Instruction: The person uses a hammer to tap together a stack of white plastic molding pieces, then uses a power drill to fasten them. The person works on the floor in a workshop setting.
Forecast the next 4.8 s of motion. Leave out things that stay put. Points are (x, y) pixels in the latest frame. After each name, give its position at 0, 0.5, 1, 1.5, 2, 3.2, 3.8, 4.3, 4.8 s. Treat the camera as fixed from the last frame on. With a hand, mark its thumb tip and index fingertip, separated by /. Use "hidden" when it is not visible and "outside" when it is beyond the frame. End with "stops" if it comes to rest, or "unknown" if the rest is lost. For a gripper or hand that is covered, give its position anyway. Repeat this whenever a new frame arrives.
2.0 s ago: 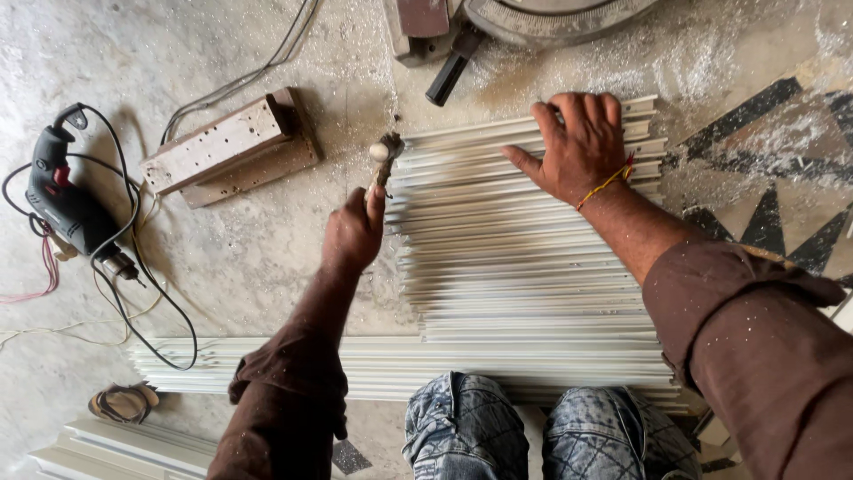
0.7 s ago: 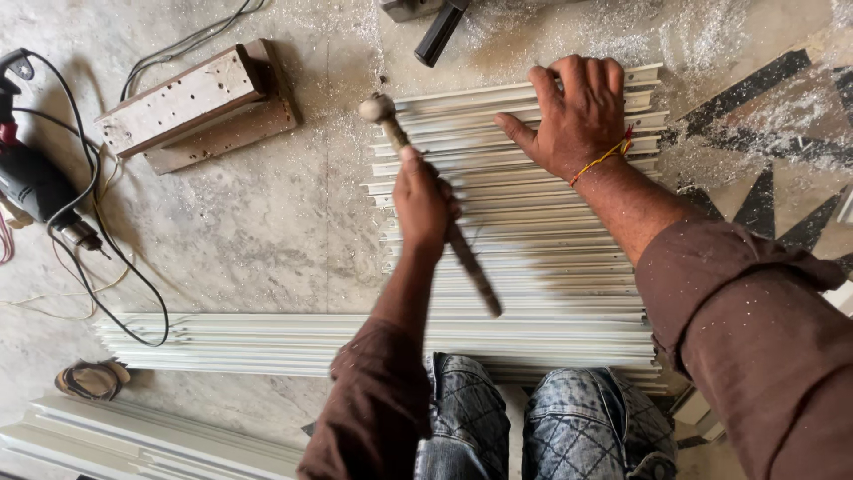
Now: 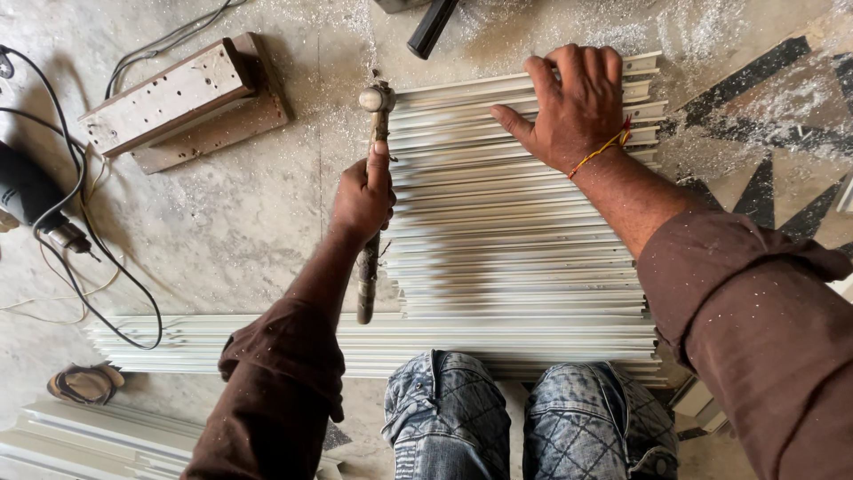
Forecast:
hammer with wooden handle: (375, 188) (401, 189) (416, 183) (380, 219) (349, 162) (363, 185) (369, 193) (387, 192) (368, 185)
left hand: (379, 146)/(391, 183) (395, 145)/(411, 183) (403, 135)/(428, 170) (361, 182)/(402, 192) (366, 166)/(339, 167) (347, 153)/(366, 150) (358, 148)/(376, 144) (381, 143)/(395, 166) (378, 142)/(375, 170)

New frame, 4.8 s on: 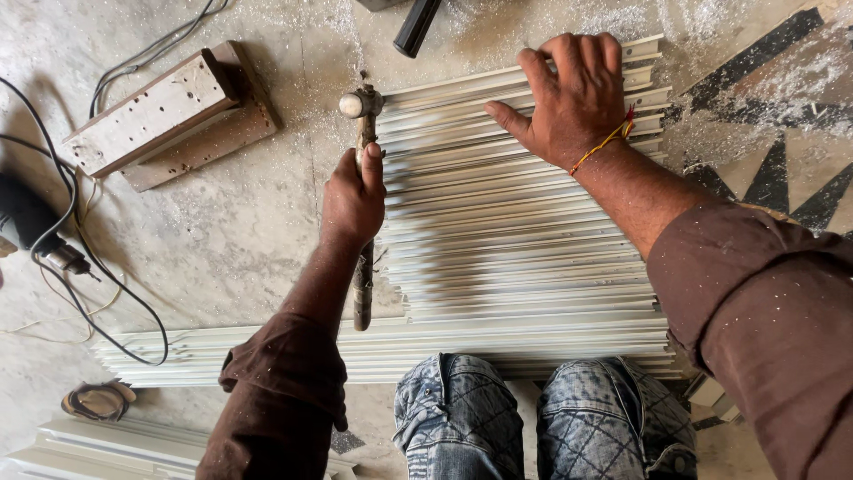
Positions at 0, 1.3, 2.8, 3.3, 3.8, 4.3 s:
hammer with wooden handle: (367, 191) (385, 213) (400, 221) (417, 216) (389, 242) (374, 234)
left hand: (374, 146)/(373, 174) (372, 169)/(393, 188) (392, 169)/(406, 195) (412, 167)/(418, 191) (369, 200)/(392, 221) (378, 193)/(379, 214)

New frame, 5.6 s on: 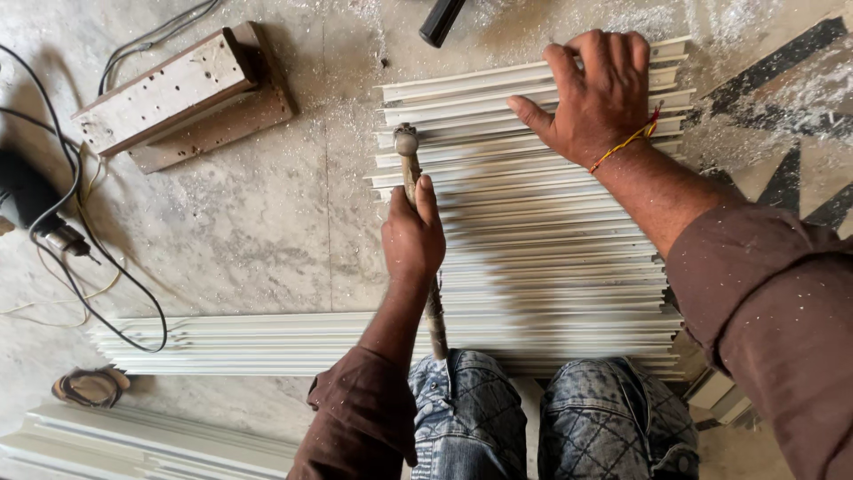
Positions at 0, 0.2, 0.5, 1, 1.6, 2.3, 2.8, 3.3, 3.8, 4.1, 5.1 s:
hammer with wooden handle: (422, 227) (434, 224) (406, 233) (394, 244) (362, 232) (407, 236) (418, 239) (435, 236) (366, 186) (364, 187) (377, 184)
left hand: (425, 175)/(423, 199) (431, 171)/(436, 195) (396, 188)/(416, 201) (390, 198)/(404, 219) (382, 199)/(368, 210) (407, 194)/(410, 216) (412, 185)/(421, 213) (420, 188)/(434, 206) (376, 184)/(349, 171) (373, 186)/(349, 173) (383, 181)/(359, 166)
right hand: (529, 104)/(566, 59) (529, 103)/(567, 60) (532, 105)/(566, 58) (527, 105)/(565, 62) (515, 146)/(559, 52) (514, 141)/(562, 55) (515, 138)/(564, 56) (512, 140)/(560, 54) (512, 143)/(559, 52) (515, 142)/(558, 56) (519, 141)/(559, 57)

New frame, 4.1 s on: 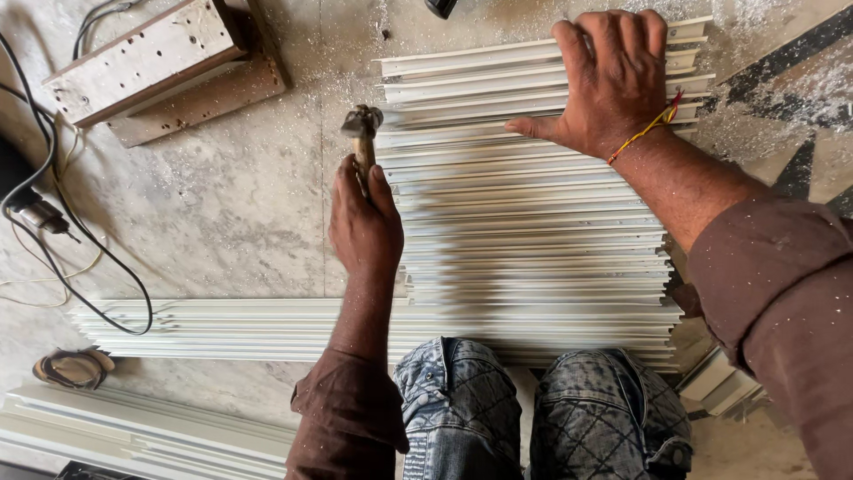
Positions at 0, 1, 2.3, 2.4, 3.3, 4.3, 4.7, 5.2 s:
hammer with wooden handle: (365, 173) (379, 171) (384, 141) (390, 127) (363, 119) (347, 260) (361, 257) (365, 253)
left hand: (375, 173)/(351, 158) (386, 168)/(361, 152) (394, 140)/(368, 122) (398, 127)/(371, 107) (372, 117)/(343, 101) (342, 219)/(363, 222) (362, 214)/(372, 222) (369, 201)/(372, 209)
right hand: (524, 133)/(573, 44) (528, 133)/(574, 46) (526, 134)/(575, 44) (526, 133)/(574, 44) (530, 133)/(577, 40) (533, 128)/(574, 35) (527, 136)/(572, 34) (512, 150)/(550, 40)

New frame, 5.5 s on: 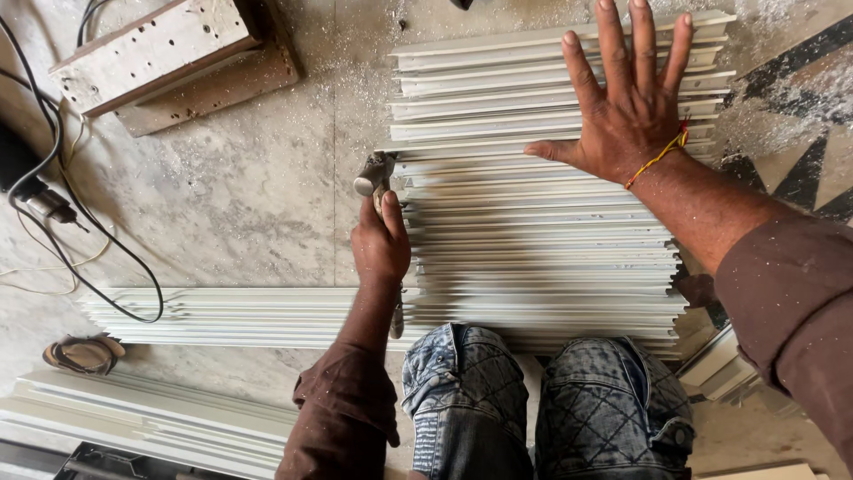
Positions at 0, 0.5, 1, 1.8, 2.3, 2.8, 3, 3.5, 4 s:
hammer with wooden handle: (385, 237) (356, 218) (394, 236) (414, 231) (406, 231) (362, 218) (357, 219) (361, 210) (375, 206)
left hand: (389, 194)/(384, 190) (373, 193)/(358, 190) (389, 187)/(391, 203) (406, 179)/(404, 188) (403, 179)/(404, 194) (380, 191)/(364, 201) (360, 199)/(353, 209) (378, 204)/(345, 182) (392, 199)/(364, 172)

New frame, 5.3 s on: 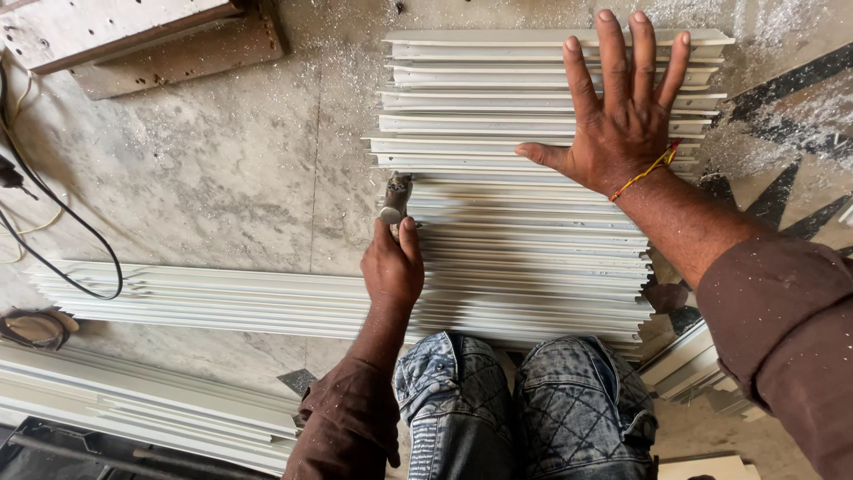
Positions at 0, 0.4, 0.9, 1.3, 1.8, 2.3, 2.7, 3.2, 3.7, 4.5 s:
hammer with wooden handle: (395, 244) (381, 242) (403, 251) (405, 252) (407, 252) (423, 255) (413, 232) (429, 251) (431, 233) (462, 251)
left hand: (407, 220)/(396, 225) (399, 218)/(380, 226) (409, 213)/(397, 212) (412, 214)/(404, 217) (409, 203)/(407, 217) (418, 202)/(417, 214) (420, 205)/(413, 220) (426, 203)/(429, 218) (440, 202)/(430, 223) (453, 199)/(453, 217)
right hand: (529, 149)/(566, 48) (531, 150)/(569, 50) (538, 151)/(571, 51) (537, 149)/(572, 48) (527, 147)/(570, 43) (519, 146)/(564, 37) (514, 146)/(571, 46) stops

